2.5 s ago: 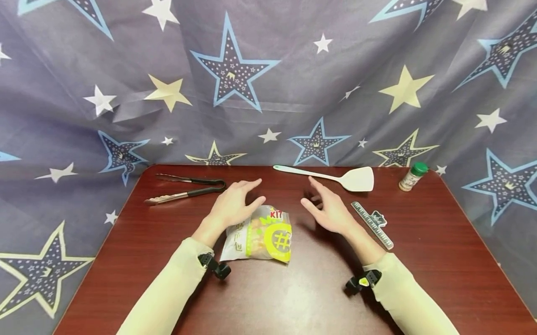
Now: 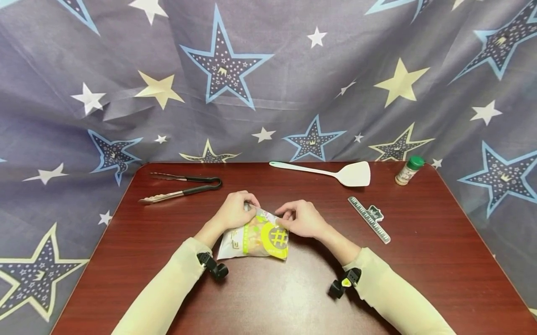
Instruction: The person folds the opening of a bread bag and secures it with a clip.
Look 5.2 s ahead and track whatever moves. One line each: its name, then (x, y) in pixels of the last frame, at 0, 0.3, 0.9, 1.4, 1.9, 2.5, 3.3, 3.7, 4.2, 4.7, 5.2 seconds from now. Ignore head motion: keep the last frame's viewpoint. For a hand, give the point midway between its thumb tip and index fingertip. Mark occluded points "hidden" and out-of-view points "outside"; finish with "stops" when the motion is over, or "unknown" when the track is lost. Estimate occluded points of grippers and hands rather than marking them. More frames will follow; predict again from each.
piano-key patterned clip: (371, 219) (371, 219) (371, 219) (371, 219) (371, 219) (371, 219) (371, 219) (368, 219) (372, 215) (369, 205) (358, 206)
right hand: (271, 218) (272, 221) (273, 220) (290, 207) (331, 187) (364, 185) (363, 201) (367, 210) (370, 210) (363, 199) (352, 199)

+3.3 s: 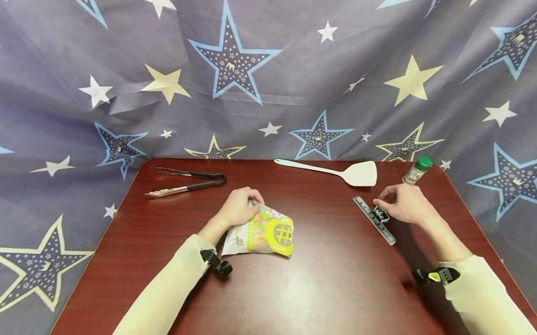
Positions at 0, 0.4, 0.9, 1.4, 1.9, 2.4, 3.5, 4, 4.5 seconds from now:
piano-key patterned clip: (375, 220) (375, 220) (379, 216) (376, 206) (365, 206) (352, 213) (311, 227) (306, 228) (303, 228)
right hand: (369, 202) (373, 210) (376, 210) (370, 199) (359, 199) (347, 204) (306, 218) (301, 219) (298, 220)

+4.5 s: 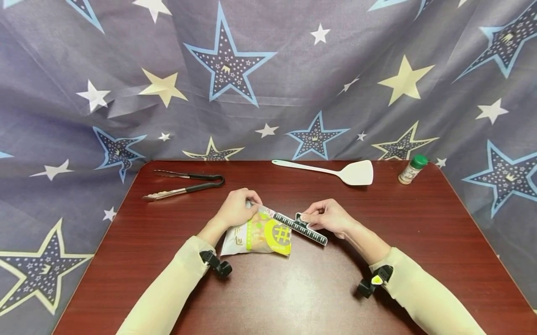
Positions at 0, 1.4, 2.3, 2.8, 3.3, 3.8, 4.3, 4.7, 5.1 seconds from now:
piano-key patterned clip: (300, 227) (303, 227) (302, 226) (298, 223) (295, 220) (292, 218) (289, 216) (286, 214) (283, 213)
left hand: (255, 206) (243, 224) (245, 225) stops
right hand: (296, 219) (300, 219) (301, 219) (297, 216) (293, 214) (291, 212) (287, 210) (285, 207) (282, 206)

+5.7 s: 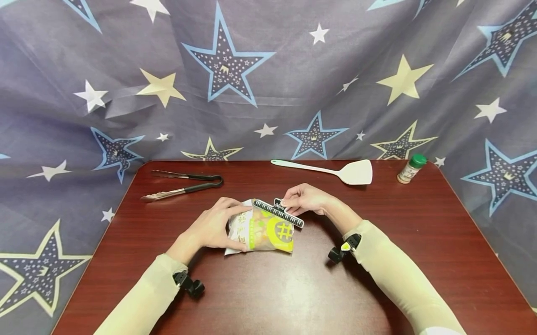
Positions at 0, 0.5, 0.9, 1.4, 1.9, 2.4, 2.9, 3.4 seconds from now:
right hand: (277, 205) (274, 203) (273, 203) (271, 202) (270, 202) stops

